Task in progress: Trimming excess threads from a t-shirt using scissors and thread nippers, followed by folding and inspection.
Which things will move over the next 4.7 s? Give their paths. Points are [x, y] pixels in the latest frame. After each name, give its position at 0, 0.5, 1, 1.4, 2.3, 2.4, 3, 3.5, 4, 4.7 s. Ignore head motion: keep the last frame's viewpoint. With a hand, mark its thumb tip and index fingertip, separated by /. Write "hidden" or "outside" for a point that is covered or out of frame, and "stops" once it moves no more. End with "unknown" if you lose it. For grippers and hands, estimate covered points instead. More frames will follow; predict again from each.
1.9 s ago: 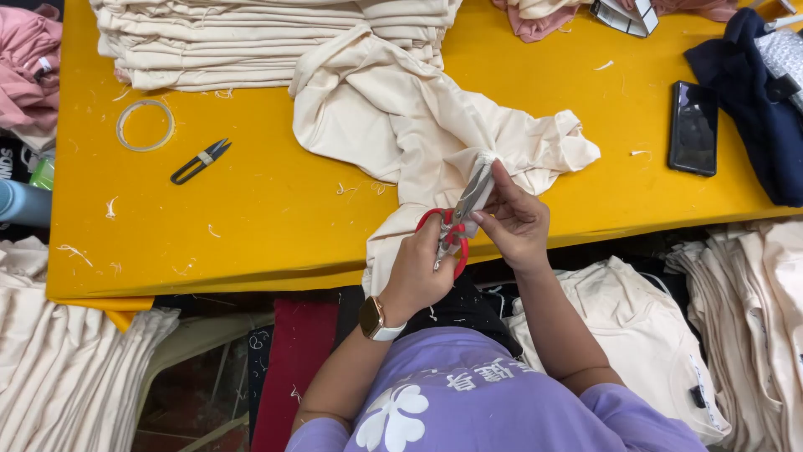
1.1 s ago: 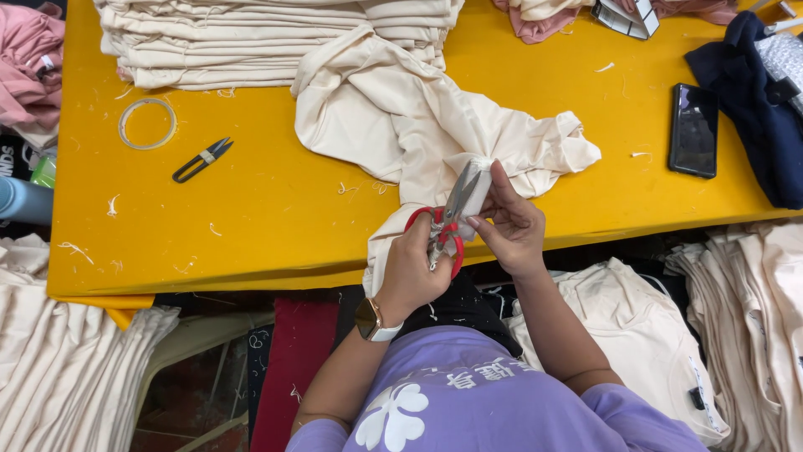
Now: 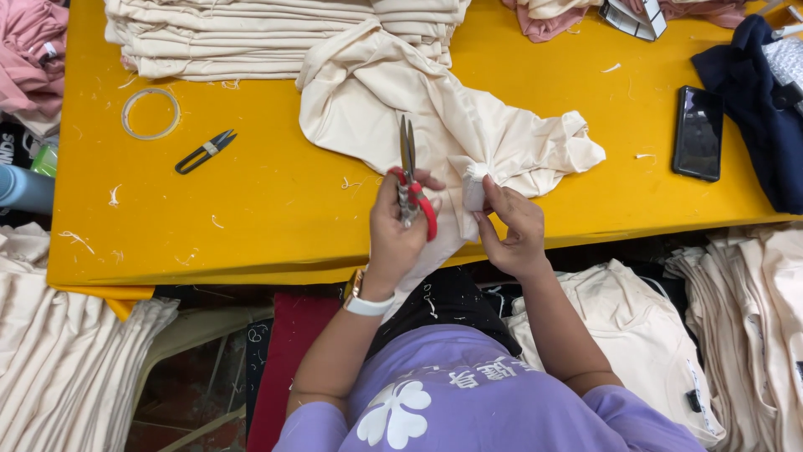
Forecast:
cream t-shirt: [433, 136] [435, 135] [433, 133] [435, 134] [434, 136] [429, 123] [394, 161] [454, 101] [433, 119] [451, 130]
red-handled scissors: [410, 188] [419, 169] [439, 224] [454, 228] [441, 199] [479, 183] [71, 123] [311, 167] [377, 233] [396, 216]
left hand: [438, 201]/[425, 169] [452, 177]/[434, 159] [450, 249]/[437, 225] [450, 257]/[447, 233] [451, 212]/[463, 171] [453, 183]/[481, 166] [141, 142]/[108, 110] [344, 172]/[339, 136] [407, 233]/[394, 212] [425, 231]/[411, 212]
right hand: [477, 211]/[487, 176] [470, 223]/[490, 172] [488, 200]/[506, 165] [480, 202]/[502, 165] [469, 200]/[486, 149] [468, 184]/[491, 132] [532, 211]/[536, 194] [464, 157]/[458, 160] [442, 172]/[436, 136] [447, 191]/[446, 143]

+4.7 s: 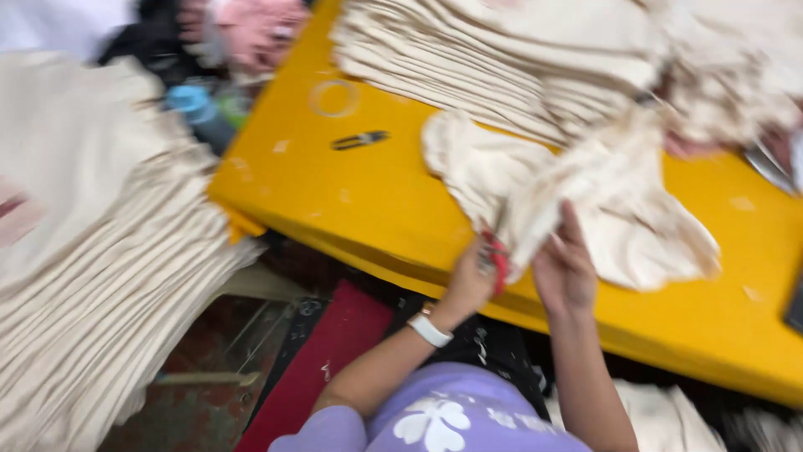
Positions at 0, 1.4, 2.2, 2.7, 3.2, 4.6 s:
red-handled scissors: [494, 249] [518, 287] [539, 290] [544, 287] [548, 287] [552, 284]
left hand: [516, 272]/[508, 251] [507, 313]/[510, 293] [517, 313]/[525, 297] [527, 311]/[533, 294] [532, 312]/[538, 291] [537, 309]/[543, 290]
right hand: [551, 245]/[566, 205] [568, 276]/[593, 249] [573, 279]/[608, 253] [570, 278]/[607, 251] [575, 279]/[610, 249] [582, 278]/[612, 252]

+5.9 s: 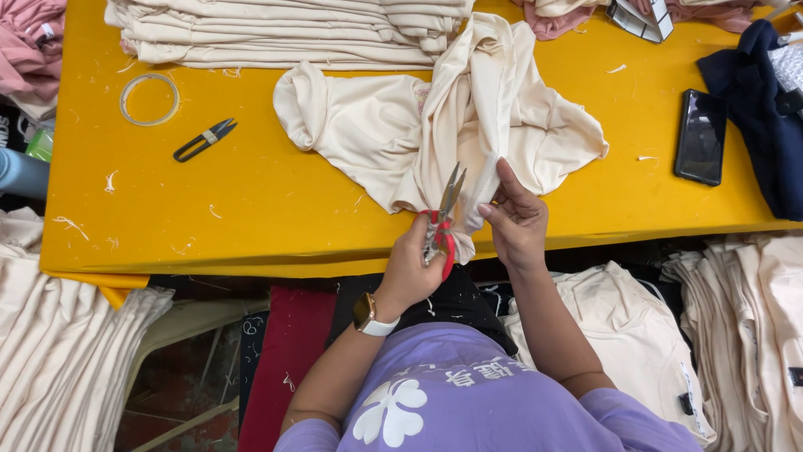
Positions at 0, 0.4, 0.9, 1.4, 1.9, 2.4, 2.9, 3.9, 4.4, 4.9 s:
red-handled scissors: [442, 221] [445, 235] [452, 231] [426, 220] [417, 222] [411, 241] [404, 256] [441, 236] [446, 233] [448, 235]
left hand: [444, 255]/[443, 226] [438, 263]/[440, 242] [443, 259]/[446, 233] [436, 237]/[437, 215] [448, 238]/[432, 223] [433, 253]/[424, 240] [421, 277]/[414, 262] [436, 259]/[434, 239] [443, 260]/[441, 235] [442, 266]/[443, 241]
right hand: [479, 209]/[504, 164] [482, 207]/[510, 160] [482, 206]/[511, 161] [468, 216]/[495, 170] [461, 217]/[470, 173] [466, 200]/[477, 159] [462, 188]/[477, 148] [471, 214]/[497, 172] [475, 211]/[501, 171] [478, 211]/[500, 173]

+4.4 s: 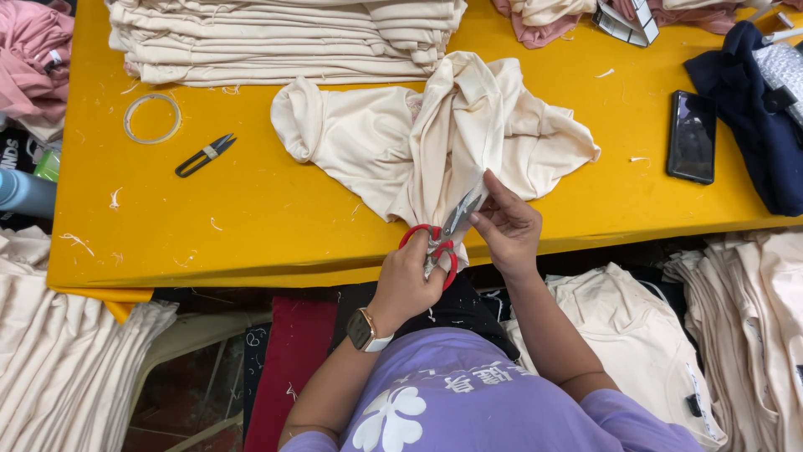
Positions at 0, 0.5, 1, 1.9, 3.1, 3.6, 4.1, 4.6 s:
left hand: [439, 265]/[436, 241] [439, 271]/[439, 246] [437, 273]/[440, 247] [452, 263]/[448, 239] [451, 265]/[451, 235] [450, 263]/[449, 233] [447, 264]/[446, 240] [452, 261]/[455, 238]
right hand: [470, 216]/[493, 176] [473, 216]/[493, 178] [478, 214]/[493, 184] [475, 219]/[497, 177] [477, 216]/[499, 175] [477, 215]/[500, 173] [479, 212]/[501, 172] [487, 201]/[504, 171]

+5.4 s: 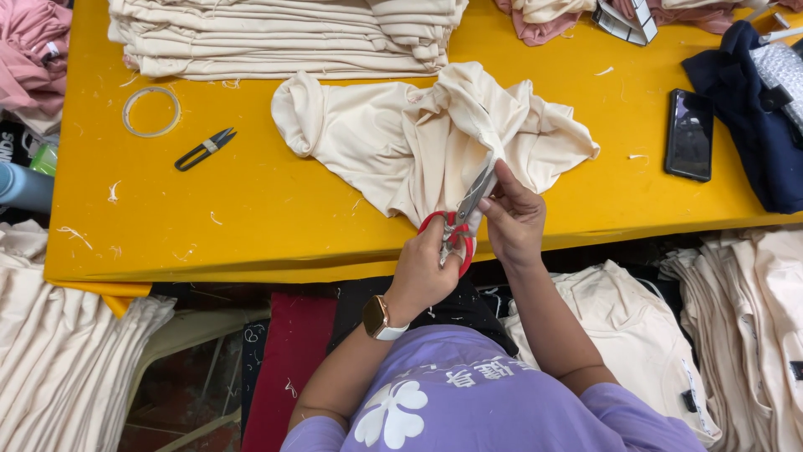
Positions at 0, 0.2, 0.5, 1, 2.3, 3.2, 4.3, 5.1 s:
red-handled scissors: [458, 225] [461, 223] [457, 224] [453, 227] [453, 225] [442, 229] [454, 226] [459, 219]
left hand: [455, 252]/[455, 231] [460, 253]/[457, 230] [456, 253]/[456, 229] [451, 248]/[451, 225] [443, 254]/[449, 226] [443, 256]/[438, 228] [448, 256]/[453, 231] [456, 250]/[459, 226]

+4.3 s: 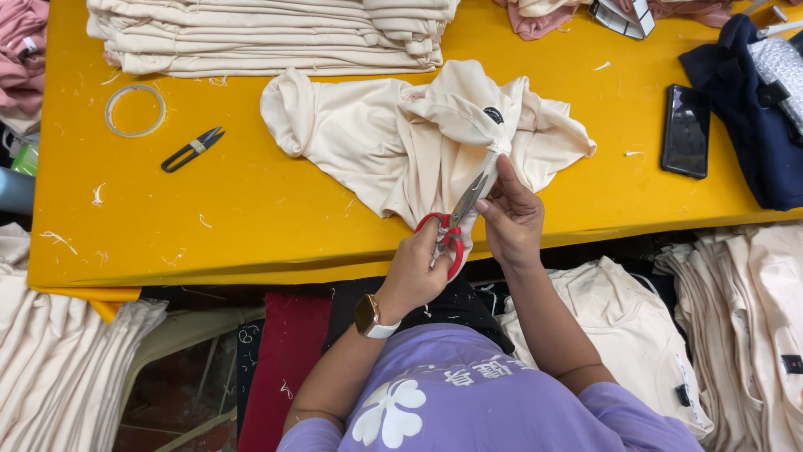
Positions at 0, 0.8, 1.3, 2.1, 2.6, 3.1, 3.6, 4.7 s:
cream t-shirt: [437, 142] [436, 142] [436, 146] [439, 145] [439, 143] [439, 143] [474, 156] [454, 154]
red-handled scissors: [450, 227] [455, 220] [387, 197] [435, 230] [452, 226] [441, 224] [233, 197] [234, 210]
left hand: [445, 257]/[450, 231] [453, 252]/[455, 226] [397, 221]/[374, 200] [440, 256]/[435, 222] [449, 252]/[449, 220] [448, 253]/[442, 219] [221, 197]/[216, 201] [417, 256]/[404, 255]
right hand: [477, 204]/[505, 157] [472, 207]/[501, 161] [471, 207]/[502, 157] [482, 200]/[510, 156] [479, 200]/[509, 158] [479, 196]/[508, 153] [669, 169]/[701, 142] [600, 196]/[623, 169]

